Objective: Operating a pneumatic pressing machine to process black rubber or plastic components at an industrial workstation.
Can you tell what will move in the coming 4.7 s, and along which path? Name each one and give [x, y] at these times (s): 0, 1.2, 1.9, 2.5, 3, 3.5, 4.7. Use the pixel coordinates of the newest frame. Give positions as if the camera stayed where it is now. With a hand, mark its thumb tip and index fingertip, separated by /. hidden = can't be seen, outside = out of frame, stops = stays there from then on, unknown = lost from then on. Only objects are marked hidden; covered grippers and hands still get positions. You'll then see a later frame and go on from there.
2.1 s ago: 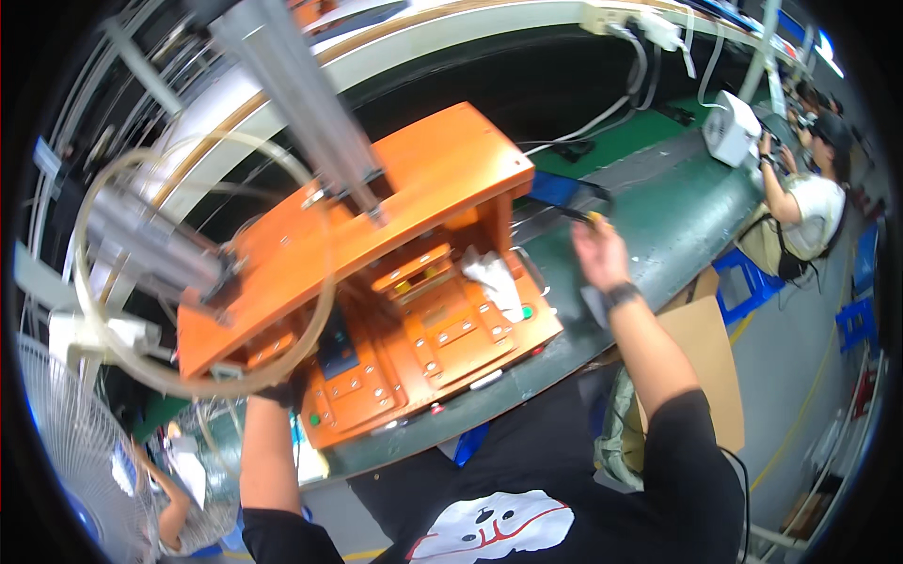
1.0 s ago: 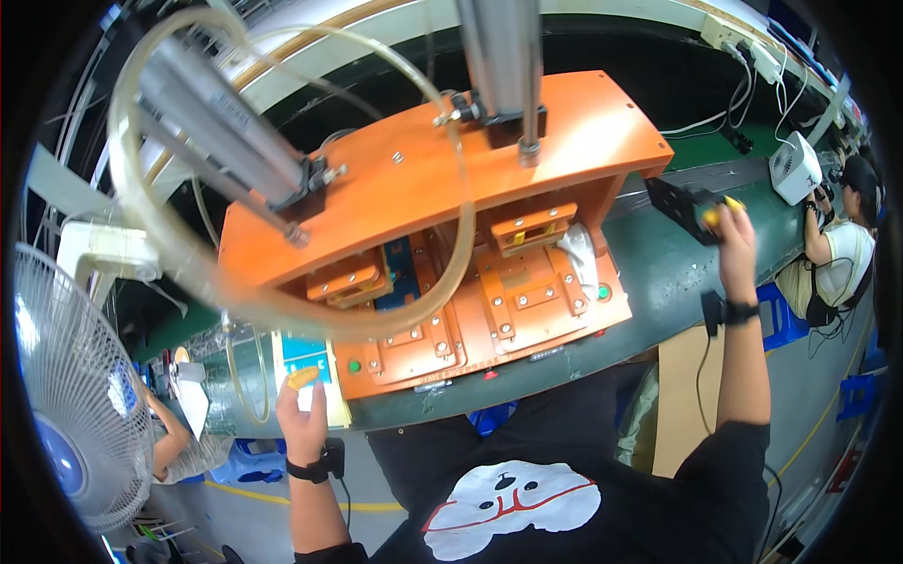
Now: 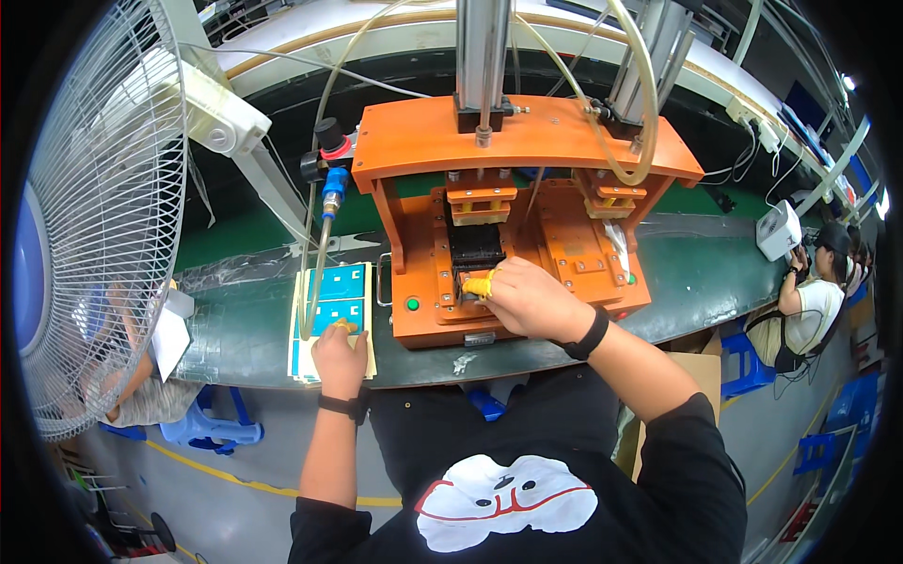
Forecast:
black plastic frame part: [476, 257] [478, 270] [478, 270] [482, 252] [683, 313] [660, 239] hidden
blue adhesive film: [339, 316] [332, 313] [282, 363] [474, 382] [470, 278] [440, 251] [458, 252]
left hand: [363, 336]/[353, 335] [329, 323]/[323, 325] [272, 389]/[267, 376] [446, 375]/[446, 365] [444, 238]/[449, 220] [414, 215]/[412, 194] [377, 312]/[377, 300]
right hand: [488, 304]/[486, 300] [373, 394]/[371, 372] [435, 395]/[423, 374] [514, 291]/[512, 275] [726, 342]/[722, 336] [691, 274]/[683, 271] [696, 223]/[693, 222]

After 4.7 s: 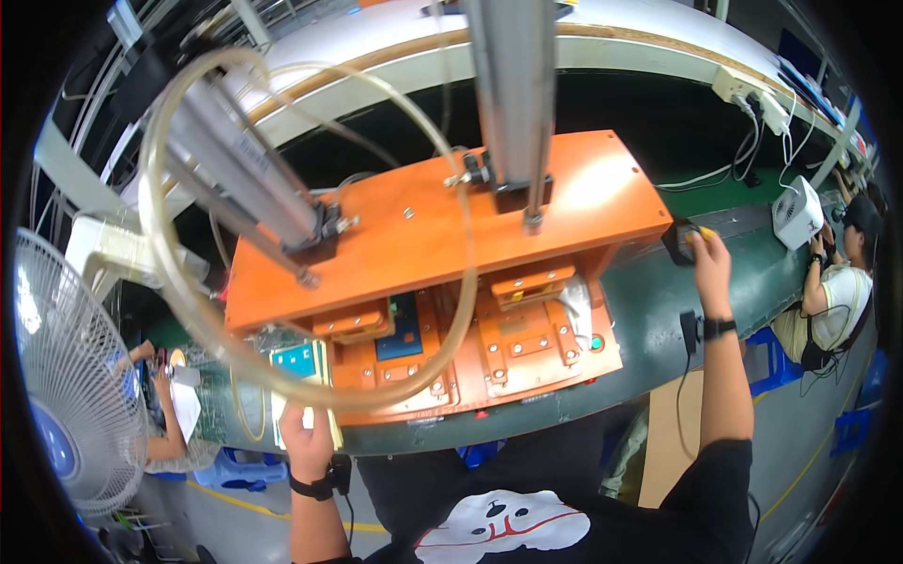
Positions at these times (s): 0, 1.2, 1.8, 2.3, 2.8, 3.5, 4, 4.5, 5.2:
black plastic frame part: [680, 241] [391, 348] stops
blue adhesive film: [293, 361] [304, 358] [297, 365] [307, 427] [333, 456] [380, 464] hidden hidden [409, 483]
yellow backing sheet: [302, 391] [304, 393] [295, 395] [315, 450] [367, 482] [589, 422] [622, 491] hidden hidden
left hand: [322, 404]/[322, 391] [324, 430]/[324, 427] [297, 431]/[295, 425] [335, 488]/[328, 484] [373, 490]/[352, 473] [318, 481]/[320, 467] [436, 487]/[436, 479] [411, 475]/[411, 468] [387, 457]/[386, 443]
right hand: [694, 236]/[692, 235] [408, 404]/[393, 387] [385, 429]/[364, 392] [356, 460]/[359, 435] [380, 468]/[382, 468] [622, 431]/[614, 425] [614, 504]/[613, 501] [626, 452]/[620, 455] [418, 401]/[412, 392]

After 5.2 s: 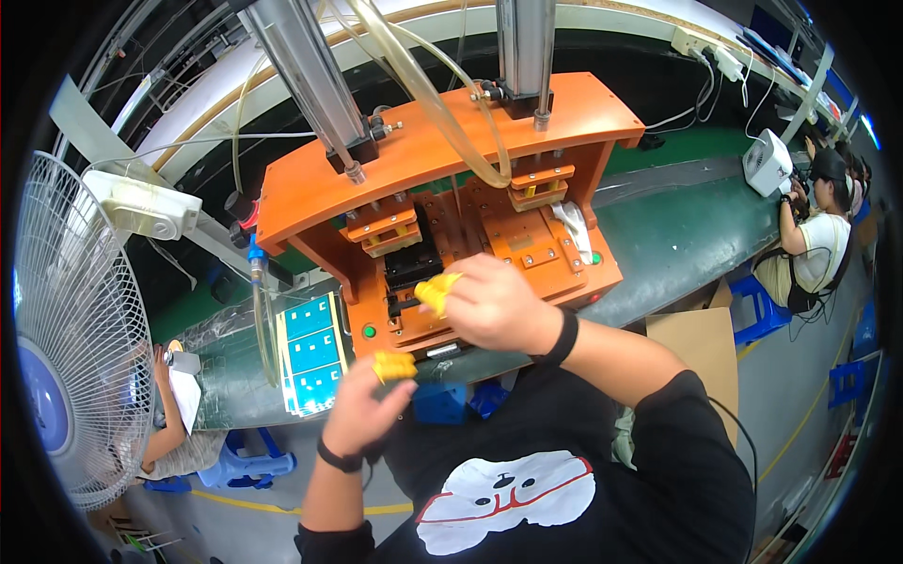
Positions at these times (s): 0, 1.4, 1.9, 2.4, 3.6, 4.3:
black plastic frame part: hidden hidden hidden [673, 256] [429, 261] [442, 274]
blue adhesive film: [439, 403] [388, 282] [410, 262] [410, 262] hidden hidden
left hand: [411, 386]/[409, 370] [342, 277]/[338, 265] [333, 361]/[328, 345] [356, 404]/[338, 387] [334, 390]/[313, 377] [303, 376]/[290, 366]
right hand: [442, 310]/[438, 298] [585, 152]/[585, 153] [619, 162]/[618, 158] [758, 263]/[740, 258] [423, 332]/[413, 289] [363, 420]/[357, 397]

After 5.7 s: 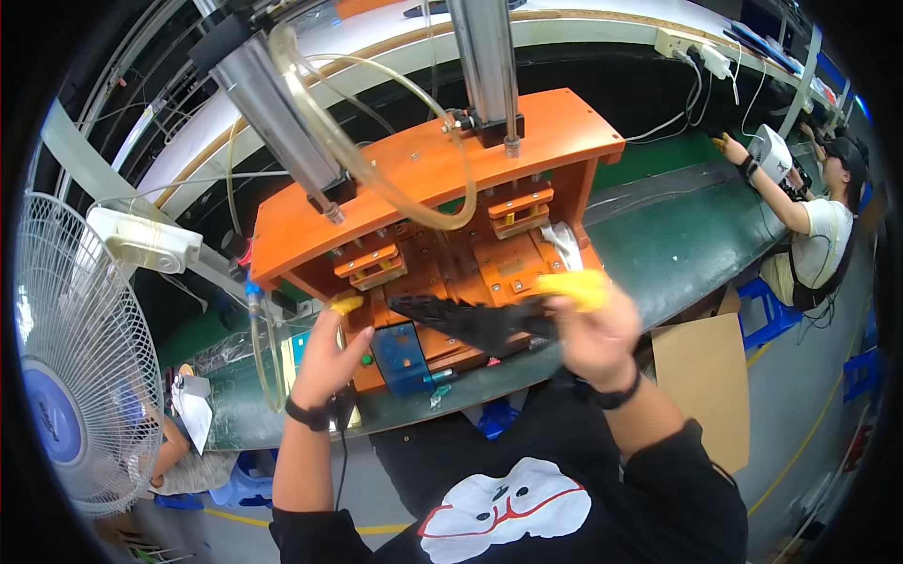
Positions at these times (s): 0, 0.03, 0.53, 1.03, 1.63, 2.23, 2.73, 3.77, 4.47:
black plastic frame part: [477, 323] [499, 322] [654, 230] hidden hidden hidden hidden hidden hidden
blue adhesive film: [401, 358] [403, 355] [400, 294] [406, 292] [413, 282] stops
left hand: [371, 335]/[361, 305] [371, 324]/[361, 297] [356, 268]/[353, 253] [371, 273]/[368, 260] [424, 366]/[390, 318] [418, 368]/[380, 323] [418, 367]/[382, 323] unknown
right hand: [550, 303]/[546, 290] [589, 297]/[583, 284] [694, 263]/[687, 262] [588, 187]/[589, 193] [625, 297]/[641, 271] [629, 283]/[656, 270] unknown

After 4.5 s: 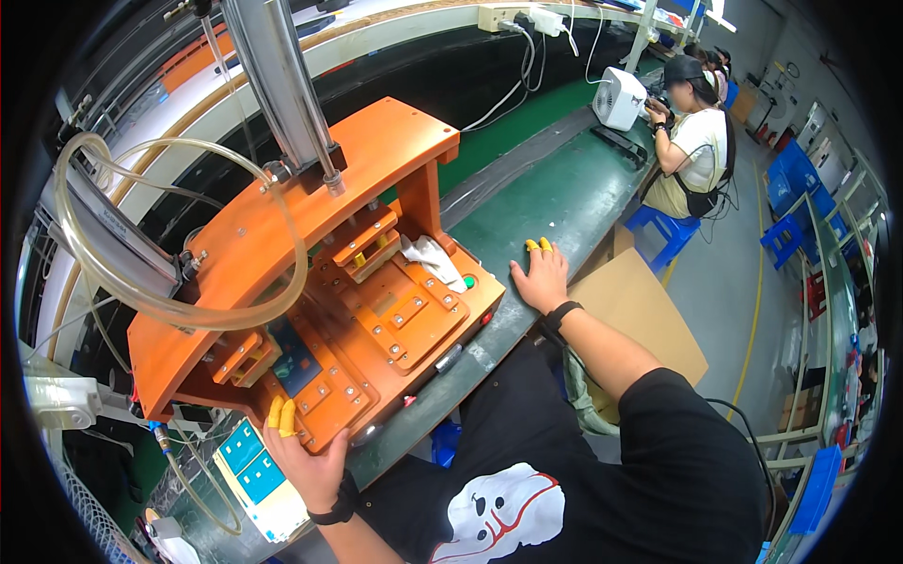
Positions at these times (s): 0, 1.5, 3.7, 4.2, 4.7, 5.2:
left hand: [337, 436]/[288, 408] [336, 437]/[288, 409] [305, 431]/[274, 412] stops

